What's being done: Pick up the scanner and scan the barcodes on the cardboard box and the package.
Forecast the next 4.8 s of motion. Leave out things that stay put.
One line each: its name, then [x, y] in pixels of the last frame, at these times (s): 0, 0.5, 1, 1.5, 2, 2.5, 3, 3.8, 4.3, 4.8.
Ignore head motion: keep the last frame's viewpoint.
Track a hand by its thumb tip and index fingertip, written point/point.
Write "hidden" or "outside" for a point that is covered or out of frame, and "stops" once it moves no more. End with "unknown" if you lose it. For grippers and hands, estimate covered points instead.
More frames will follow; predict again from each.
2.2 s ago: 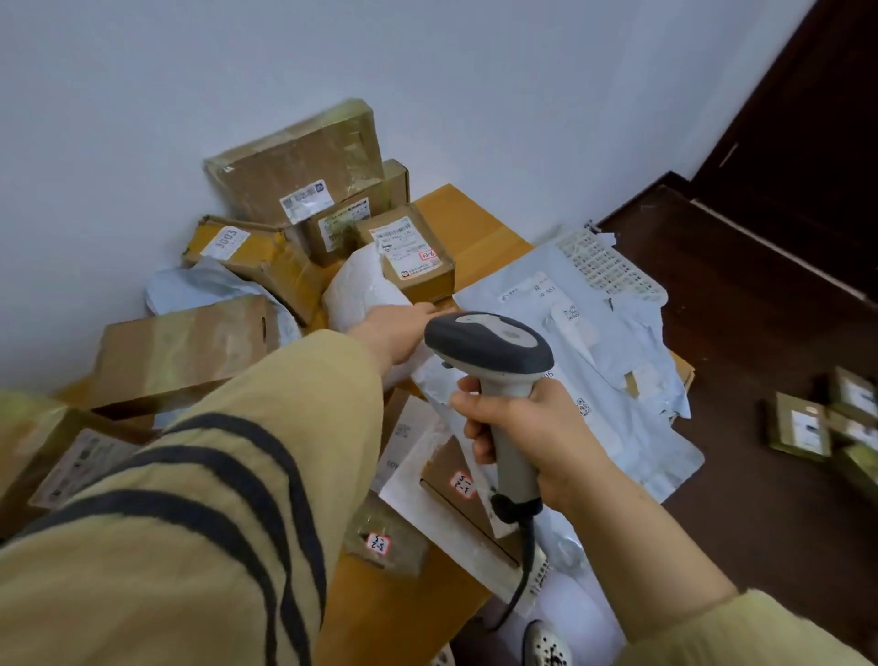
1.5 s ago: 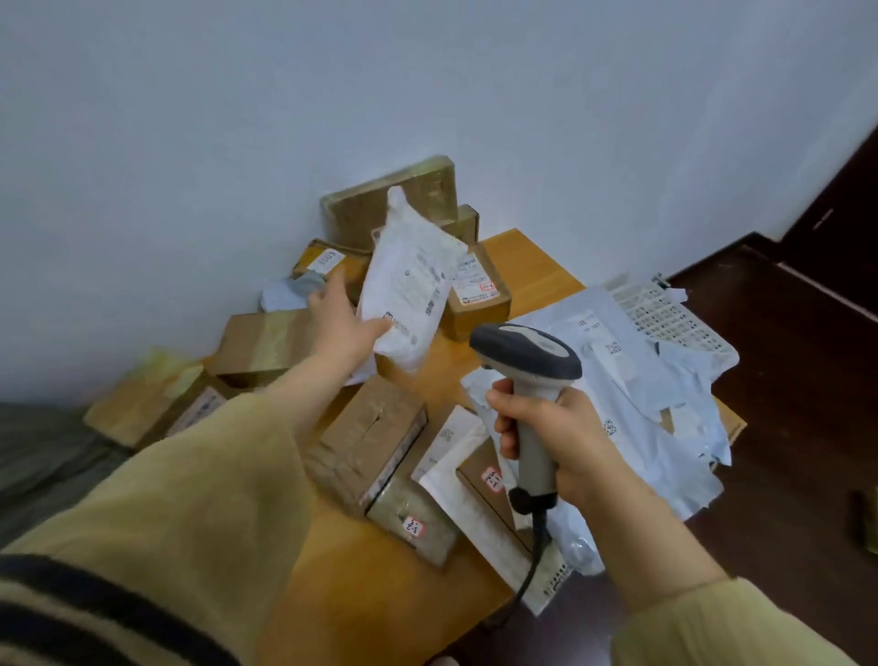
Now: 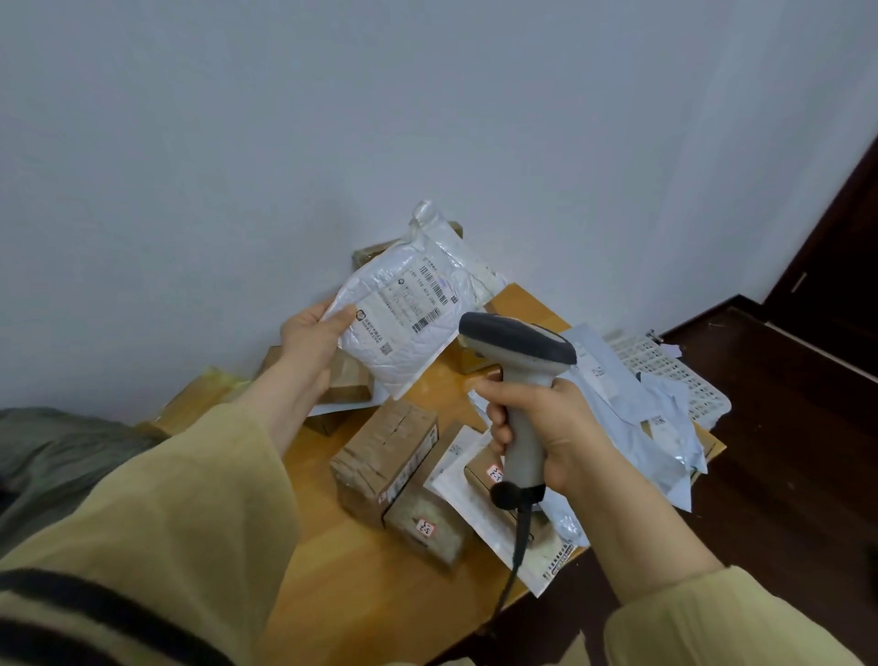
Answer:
gray handheld barcode scanner: [523, 386] [524, 372] [526, 368] [546, 371] [621, 434] [552, 350] [517, 247] [494, 300] [501, 248] [469, 247]
white padded mailer: [412, 302] [415, 299] [418, 301] [445, 322] [536, 413] [522, 430] stops
small labeled cardboard box: [466, 357] [466, 357] [466, 357] [466, 357] [466, 357] [466, 357] [445, 269] [459, 270] [431, 221] [347, 208]
left hand: [354, 310]/[352, 300] [358, 310]/[354, 298] [359, 311]/[357, 299] [391, 322]/[384, 317] [496, 431]/[488, 410] [461, 356]/[454, 345] [454, 323]/[453, 314] [464, 326]/[459, 322] [455, 267]/[450, 260] [391, 272]/[394, 268]
right hand: [471, 387]/[485, 393] [476, 350]/[492, 365] [479, 345]/[489, 355] [503, 355]/[507, 361] [578, 410]/[586, 413] [519, 320]/[502, 341] [487, 241]/[495, 253] [478, 307]/[479, 307] [478, 258]/[479, 256] [430, 244]/[436, 244]

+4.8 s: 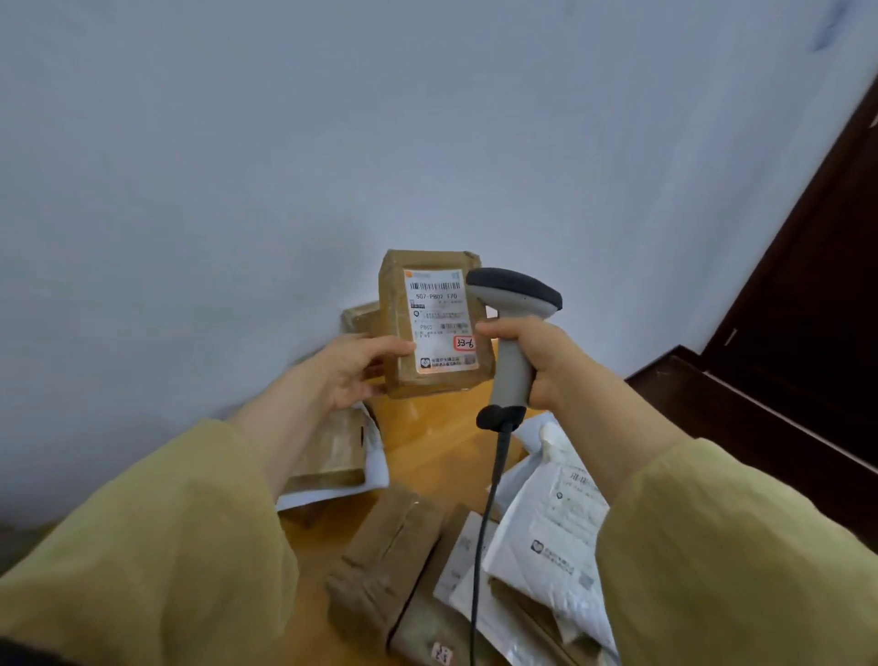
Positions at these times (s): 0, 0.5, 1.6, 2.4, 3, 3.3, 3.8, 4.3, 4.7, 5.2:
gray handheld barcode scanner: [514, 336] [588, 510] [675, 625] [572, 645] outside [348, 622] [352, 571] [408, 550] [497, 537] [516, 540]
small labeled cardboard box: [435, 323] [451, 379] [472, 418] [356, 575] outside stops
cardboard box with yellow tape: [173, 524] [173, 524] [173, 524] [173, 524] [173, 524] [176, 545] [183, 526] [236, 486] [359, 505] [383, 512]
left hand: [417, 355]/[415, 347] [435, 430]/[422, 389] [459, 487]/[431, 423] [317, 641]/[319, 571] outside [203, 563]/[140, 555] [212, 496]/[123, 443] [179, 490]/[123, 448] [328, 600]/[278, 521] [357, 534]/[362, 528]
right hand: [472, 332]/[474, 329] [524, 503]/[538, 513] [603, 645]/[625, 643] [517, 663]/[530, 665] outside [292, 655]/[304, 630] [300, 580]/[309, 573] [356, 553]/[366, 536] [456, 546]/[444, 503] [472, 554]/[462, 493]

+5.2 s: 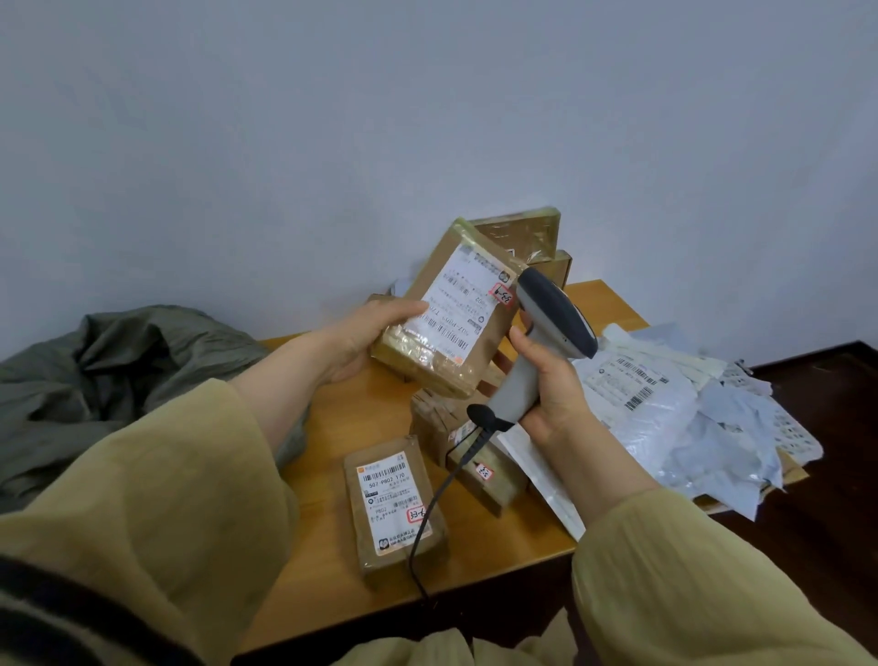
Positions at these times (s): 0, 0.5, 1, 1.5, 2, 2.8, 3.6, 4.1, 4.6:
gray handheld barcode scanner: [539, 346] [520, 342] [509, 372] [545, 355] [551, 371] [526, 381] [510, 396] [458, 375] [485, 344]
cardboard box with yellow tape: [450, 308] [430, 299] [416, 285] [435, 363] [452, 342] [417, 300] [362, 324] [355, 373] [356, 382]
flat cardboard box: [394, 316] [394, 316] [394, 316] [394, 316] [394, 316] [394, 316] [394, 316] [394, 316] [405, 301]
left hand: [432, 315]/[436, 320] [413, 341]/[408, 327] [413, 322]/[396, 310] [411, 323]/[415, 327] [422, 274]/[413, 328] [405, 272]/[398, 244] [355, 317]/[287, 287] [342, 376]/[288, 347] [437, 356]/[455, 304]
right hand: [500, 328]/[510, 321] [485, 330]/[502, 327] [465, 376]/[477, 378] [502, 360]/[513, 344] [503, 367]/[521, 360] [503, 408]/[509, 406] [485, 414]/[489, 409] [437, 392]/[443, 387] [459, 350]/[464, 348]

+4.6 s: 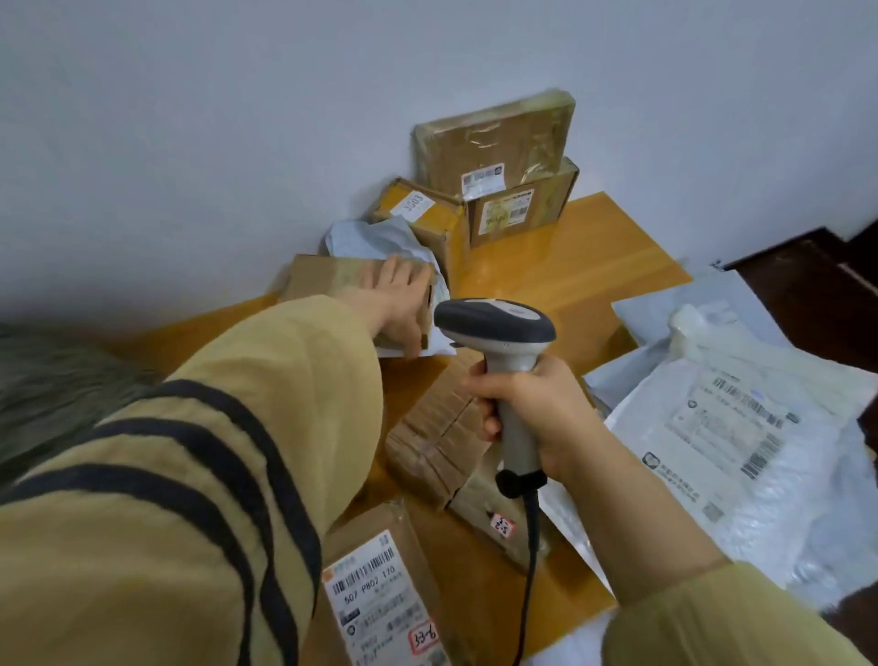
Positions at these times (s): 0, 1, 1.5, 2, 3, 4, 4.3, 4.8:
gray handheld barcode scanner: [506, 376] [534, 405] [588, 431] [648, 465] [721, 511] [579, 476] [535, 445] [537, 359]
cardboard box with yellow tape: [294, 499] outside stops
flat cardboard box: [354, 291] [449, 427] [507, 466] [477, 401] [449, 383] [283, 464] [263, 502] [281, 509]
gray poly mailer with handwriting: [384, 247] [384, 247] [384, 247] [384, 247] [384, 247] [384, 247] [384, 247] [389, 291]
left hand: [411, 351]/[428, 264] [486, 474]/[388, 234] [409, 428]/[387, 382] [417, 451]/[381, 399] [406, 430]/[362, 385] [273, 489]/[257, 471] [288, 429]/[241, 386] [399, 364]/[397, 314]
right hand: [462, 387]/[473, 387] [473, 384]/[465, 377] [506, 464]/[541, 410] [582, 449]/[600, 438] [604, 521]/[652, 528] [499, 485]/[515, 467] [467, 445]/[481, 439] [480, 354]/[496, 356]

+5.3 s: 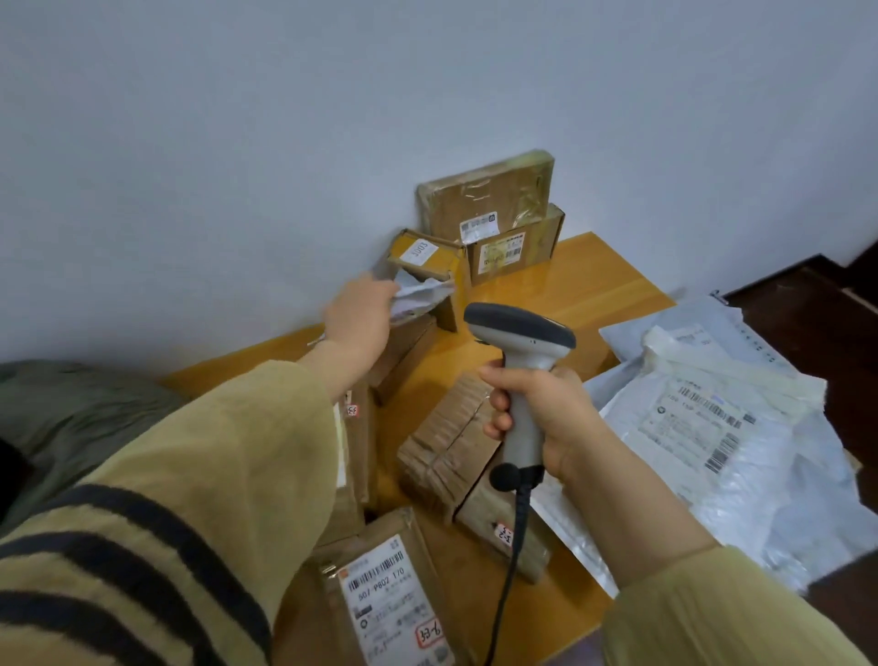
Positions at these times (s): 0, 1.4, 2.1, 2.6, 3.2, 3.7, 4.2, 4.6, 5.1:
gray handheld barcode scanner: [523, 376] [484, 461] [533, 481] [576, 504] [571, 500] [547, 502] [508, 422] [493, 359] [491, 354]
gray poly mailer with handwriting: [409, 299] [331, 485] [318, 379] [345, 432] [355, 471] [304, 514] [306, 521] [285, 614] [285, 614]
brown box with black-and-white label: [405, 353] [405, 353] [405, 353] [405, 353] [405, 353] [405, 353] [405, 353] [394, 332] [395, 334]
left hand: [385, 292]/[393, 290] [327, 412]/[308, 398] [253, 288]/[255, 266] [258, 295]/[254, 272] [250, 296]/[246, 275] [214, 380]/[223, 374] [348, 376]/[292, 337] [416, 365]/[353, 307] [408, 368]/[355, 305]
right hand: [474, 373]/[487, 374] [435, 471]/[445, 466] [440, 503]/[468, 502] [475, 532]/[506, 530] [473, 530]/[502, 523] [464, 521]/[491, 514] [448, 426]/[471, 428] [449, 360]/[465, 361] [451, 354]/[465, 355]

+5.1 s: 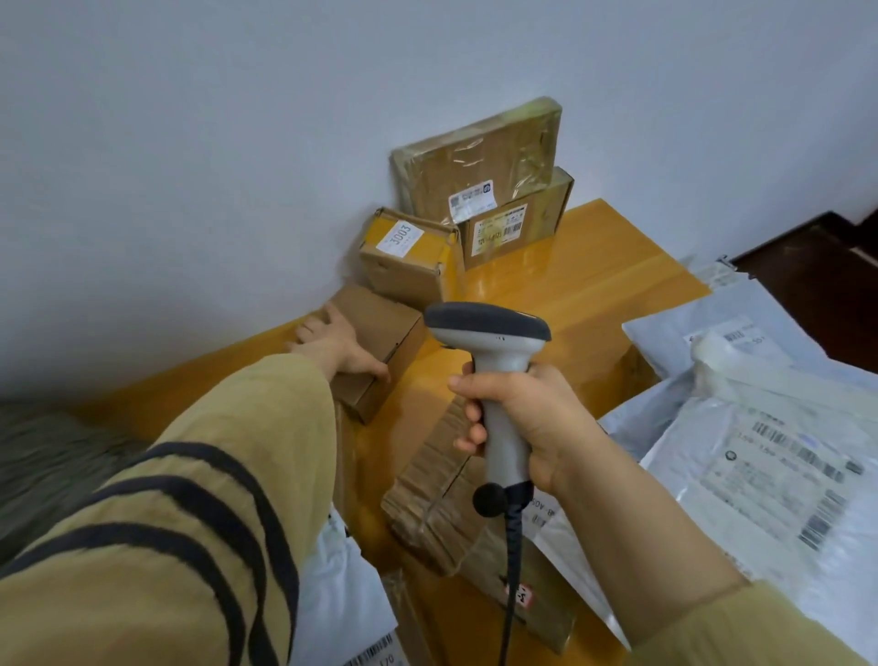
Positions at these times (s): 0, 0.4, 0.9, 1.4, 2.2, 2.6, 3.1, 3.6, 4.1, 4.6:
gray handheld barcode scanner: [498, 384] [544, 405] [588, 523] [585, 592] outside outside outside outside outside outside
brown box with black-and-white label: [370, 346] [361, 293] hidden outside outside [219, 663] [199, 647] [172, 649] [184, 636] [171, 617]
left hand: [390, 379]/[322, 303] [397, 296]/[343, 274] outside/[395, 463] outside/[240, 444] [283, 378]/[225, 316] [259, 346]/[200, 311] [231, 344]/[176, 321] [201, 352]/[146, 336] [158, 370]/[111, 357] [172, 458]/[88, 456]
right hand: [443, 387]/[462, 387] [471, 412]/[494, 410] [500, 512]/[495, 518] [466, 627]/[531, 564] outside outside outside outside outside outside

